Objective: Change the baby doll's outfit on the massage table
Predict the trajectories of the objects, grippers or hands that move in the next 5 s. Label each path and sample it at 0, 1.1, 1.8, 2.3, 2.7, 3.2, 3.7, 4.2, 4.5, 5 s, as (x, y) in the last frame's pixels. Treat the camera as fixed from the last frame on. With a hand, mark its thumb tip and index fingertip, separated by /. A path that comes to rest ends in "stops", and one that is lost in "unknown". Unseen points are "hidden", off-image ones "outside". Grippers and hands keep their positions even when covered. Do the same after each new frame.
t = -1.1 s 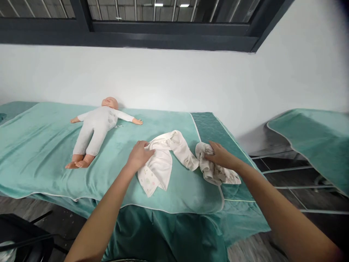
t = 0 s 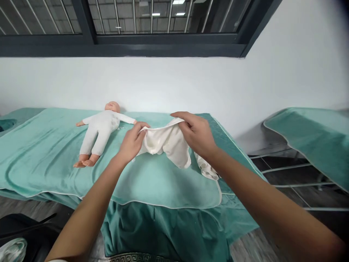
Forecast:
white patterned baby shirt: (165, 142) (182, 144) (164, 159) (156, 159) (157, 155) (158, 144) (157, 144) (156, 143) (157, 143) (154, 144)
left hand: (144, 131)/(150, 129) (154, 138)/(157, 136) (126, 132)/(129, 130) (145, 147)/(142, 143) (147, 141)/(141, 135) (149, 131)/(142, 127) (149, 133)/(142, 130) (151, 142)/(147, 135) (151, 144)/(149, 137) (134, 145)/(136, 139)
right hand: (183, 123)/(170, 117) (207, 128)/(197, 121) (193, 134)/(187, 132) (162, 148)/(166, 143) (162, 141)/(169, 135) (164, 132)/(168, 127) (162, 133)/(166, 128) (161, 139)/(162, 133) (162, 141)/(162, 135) (163, 156)/(162, 148)

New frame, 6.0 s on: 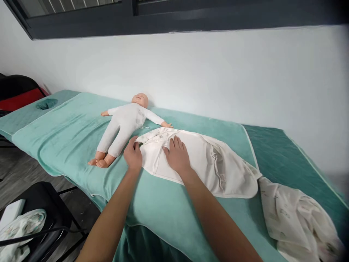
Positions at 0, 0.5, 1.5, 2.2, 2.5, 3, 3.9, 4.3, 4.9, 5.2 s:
white patterned baby shirt: (191, 159) (197, 160) (195, 160) (189, 160) (189, 160) (188, 161) (183, 157) stops
baby doll: (128, 119) (128, 119) (128, 119) (128, 119) (128, 119) (128, 119) (128, 119) (128, 119) (134, 121) (169, 129)
left hand: (136, 144)/(137, 137) (135, 147)/(140, 139) (148, 144)/(149, 141) (157, 140)/(155, 136) (159, 129)/(156, 136) (165, 137)/(166, 131) (138, 174)/(142, 157) (112, 130)/(111, 127) (119, 119)/(124, 126) (152, 130)/(160, 135)
right hand: (166, 147)/(172, 138) (169, 150)/(174, 140) (264, 154)/(266, 152) (211, 154)/(213, 145) (210, 154)/(213, 145) (210, 155)/(213, 145) (173, 184)/(181, 166) (144, 122)/(152, 113) (141, 101)/(145, 101) (174, 105)/(183, 105)

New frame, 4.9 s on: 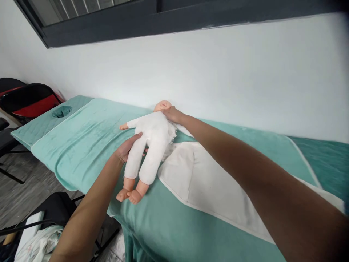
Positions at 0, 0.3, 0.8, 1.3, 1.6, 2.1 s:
white patterned baby shirt: (213, 182) (213, 182) (213, 182) (286, 206) (191, 179) (191, 179)
baby doll: (154, 133) (202, 148) (237, 176) (228, 168) (235, 169) (243, 173)
left hand: (139, 133)/(144, 140) (187, 154)/(194, 157) (227, 179)/(221, 177) (197, 166)/(196, 163) (190, 155)/(188, 155) (182, 153)/(178, 151)
right hand: (161, 110)/(165, 109) (208, 118)/(216, 115) (247, 138)/(253, 129) (189, 151)/(187, 144) (193, 150)/(194, 142) (192, 154)/(195, 148)

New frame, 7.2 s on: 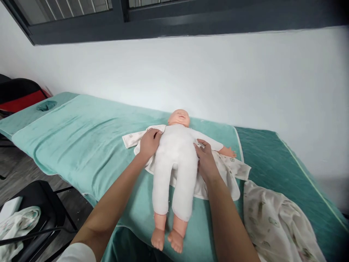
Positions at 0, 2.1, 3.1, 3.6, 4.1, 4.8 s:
white patterned baby shirt: (218, 171) (196, 173) (196, 170) (199, 168) (207, 171) (177, 153)
baby doll: (177, 151) (177, 151) (170, 147) (169, 148) (166, 148) (171, 155)
left hand: (161, 131)/(162, 134) (197, 129)/(195, 126) (206, 141)/(212, 139) (203, 141)/(208, 140) (203, 144)/(202, 143) (182, 125)/(186, 127)
right hand: (194, 143)/(198, 140) (191, 147)/(194, 141) (213, 155)/(223, 160) (243, 148)/(245, 158) (265, 147)/(259, 155) (201, 163)/(194, 151)

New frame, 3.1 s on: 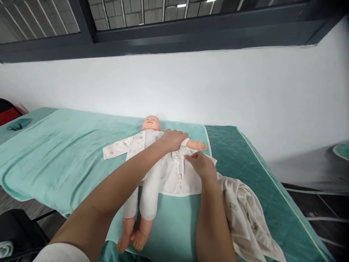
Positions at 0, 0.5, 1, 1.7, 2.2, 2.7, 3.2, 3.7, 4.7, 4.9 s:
white patterned baby shirt: (174, 171) (174, 169) (179, 170) (153, 158) (146, 158) (146, 158) (149, 157) (151, 156) (149, 157) (147, 159)
baby doll: (148, 153) (147, 154) (146, 155) (149, 161) stops
left hand: (177, 143)/(183, 141) (175, 144)/(180, 142) (176, 146)/(176, 146) (154, 132)/(159, 134) (129, 157)/(132, 155) (120, 164)/(124, 156) (105, 150)/(109, 141) (104, 155)/(106, 145) (130, 179)/(132, 175) (124, 177)/(126, 176)
right hand: (186, 155)/(194, 158) (204, 147)/(207, 155) (214, 144)/(213, 151) (166, 165)/(161, 155) (163, 163)/(160, 157) (173, 180)/(173, 177) (193, 160)/(200, 157) (198, 160)/(212, 154) (167, 181)/(169, 173) (170, 181)/(172, 176)

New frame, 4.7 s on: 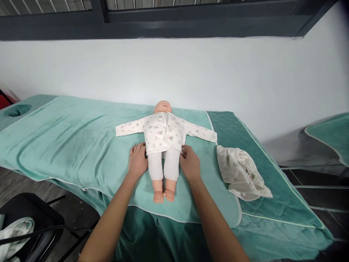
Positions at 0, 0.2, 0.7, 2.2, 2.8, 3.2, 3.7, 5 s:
left hand: (147, 154)/(148, 150) (141, 152)/(142, 152) (143, 153)/(147, 145) (139, 148)/(138, 157) (138, 147)/(138, 156) (141, 150)/(141, 150) (145, 154)/(145, 144) unknown
right hand: (181, 153)/(181, 148) (184, 152)/(184, 149) (184, 152)/(184, 143) (166, 114)/(166, 116) (166, 146)/(168, 131) (179, 155)/(182, 143) (186, 158)/(185, 151) (187, 133)/(182, 131)

